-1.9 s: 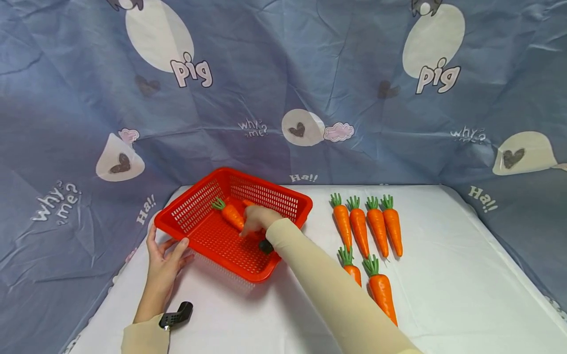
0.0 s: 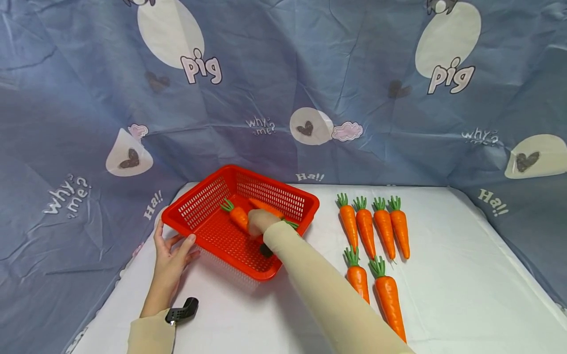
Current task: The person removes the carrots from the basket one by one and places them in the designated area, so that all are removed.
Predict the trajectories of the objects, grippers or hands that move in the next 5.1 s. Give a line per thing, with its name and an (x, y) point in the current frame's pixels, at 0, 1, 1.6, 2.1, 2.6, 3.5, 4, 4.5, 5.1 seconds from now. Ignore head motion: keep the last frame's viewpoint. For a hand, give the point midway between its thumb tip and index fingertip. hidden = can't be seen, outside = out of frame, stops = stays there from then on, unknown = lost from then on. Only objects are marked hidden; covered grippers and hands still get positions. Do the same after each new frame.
orange carrot with green top: (242, 221) (246, 215) (251, 210) (258, 206) (266, 204) (270, 199) (284, 196) (303, 195) (316, 199)
right hand: (248, 232) (250, 229) (252, 223) (259, 218) (268, 215) (273, 212) (285, 210) (302, 210) (316, 216)

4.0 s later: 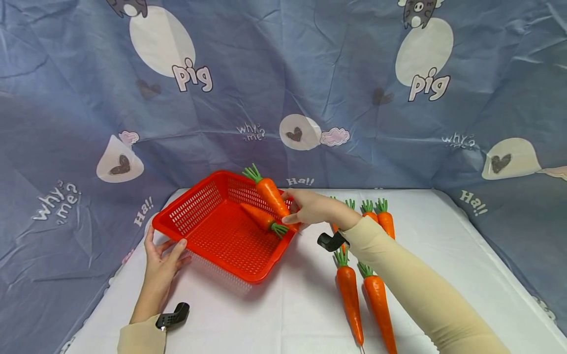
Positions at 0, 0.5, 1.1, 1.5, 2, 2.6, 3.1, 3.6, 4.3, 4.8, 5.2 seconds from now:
orange carrot with green top: (275, 199) (292, 198) (305, 201) (319, 204) (330, 210) (337, 214) (342, 218) (352, 222) (363, 236) (371, 249) (380, 259)
right hand: (275, 212) (292, 212) (305, 217) (318, 218) (330, 224) (336, 229) (342, 232) (351, 238) (362, 250) (371, 264) (380, 273)

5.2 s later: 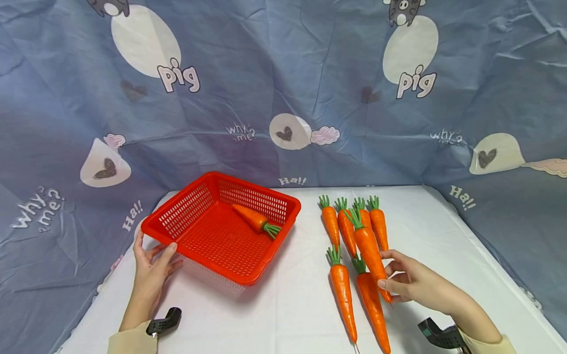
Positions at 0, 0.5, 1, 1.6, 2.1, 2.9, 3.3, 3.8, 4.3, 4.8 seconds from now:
orange carrot with green top: (371, 257) (383, 274) (393, 287) (397, 304) (395, 307) (383, 298) (371, 293) stops
right hand: (372, 271) (380, 283) (390, 295) (393, 314) (392, 317) (383, 309) (384, 306) (387, 297) (379, 276) (345, 254)

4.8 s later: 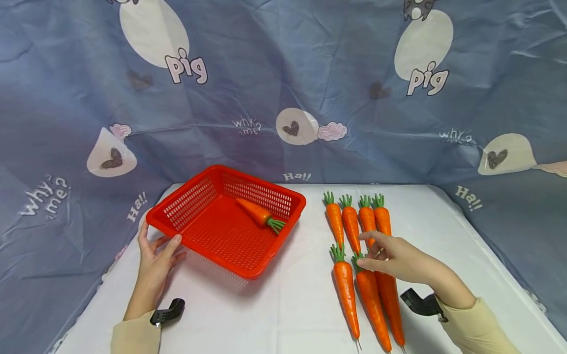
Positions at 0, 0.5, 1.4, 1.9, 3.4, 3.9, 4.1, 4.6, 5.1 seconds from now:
orange carrot with green top: (255, 210) (255, 210) (255, 210) (255, 210) (253, 209) (252, 210) (251, 212) (245, 214) (235, 219)
right hand: (350, 252) (311, 232) (274, 211) (262, 205) (249, 214) (246, 218) (247, 222) (240, 226) (223, 220)

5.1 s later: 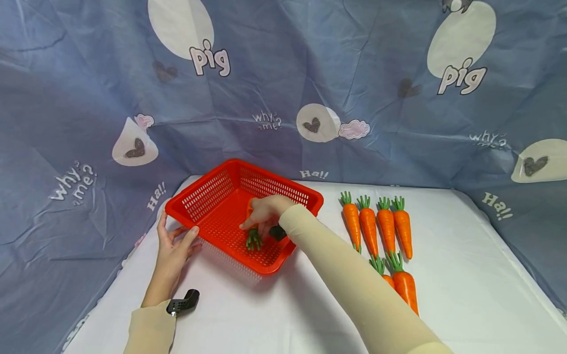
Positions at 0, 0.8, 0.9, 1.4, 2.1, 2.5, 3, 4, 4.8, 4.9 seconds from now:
orange carrot with green top: (252, 214) (242, 213) (241, 214) (238, 217) (244, 217) (245, 219) (244, 219) (240, 216) (243, 212) (243, 212)
right hand: (240, 215) (244, 209) (244, 207) (234, 214) (242, 215) (244, 220) (244, 221) (236, 219) (220, 237) (220, 238)

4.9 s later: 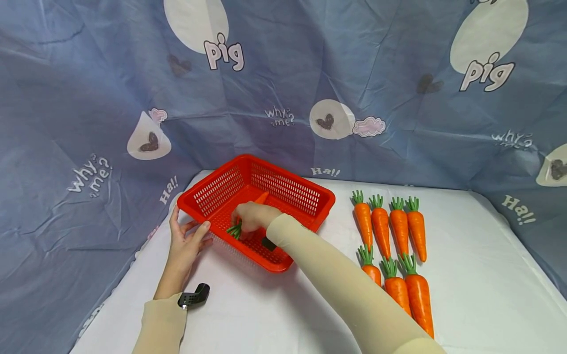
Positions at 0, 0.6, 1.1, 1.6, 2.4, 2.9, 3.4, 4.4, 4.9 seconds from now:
orange carrot with green top: (253, 208) (252, 206) (250, 207) (249, 211) (248, 211) (249, 210) (249, 203) (240, 199) (240, 199)
right hand: (231, 234) (224, 227) (225, 218) (249, 201) (248, 204) (249, 202) (247, 201) (240, 198) (241, 197)

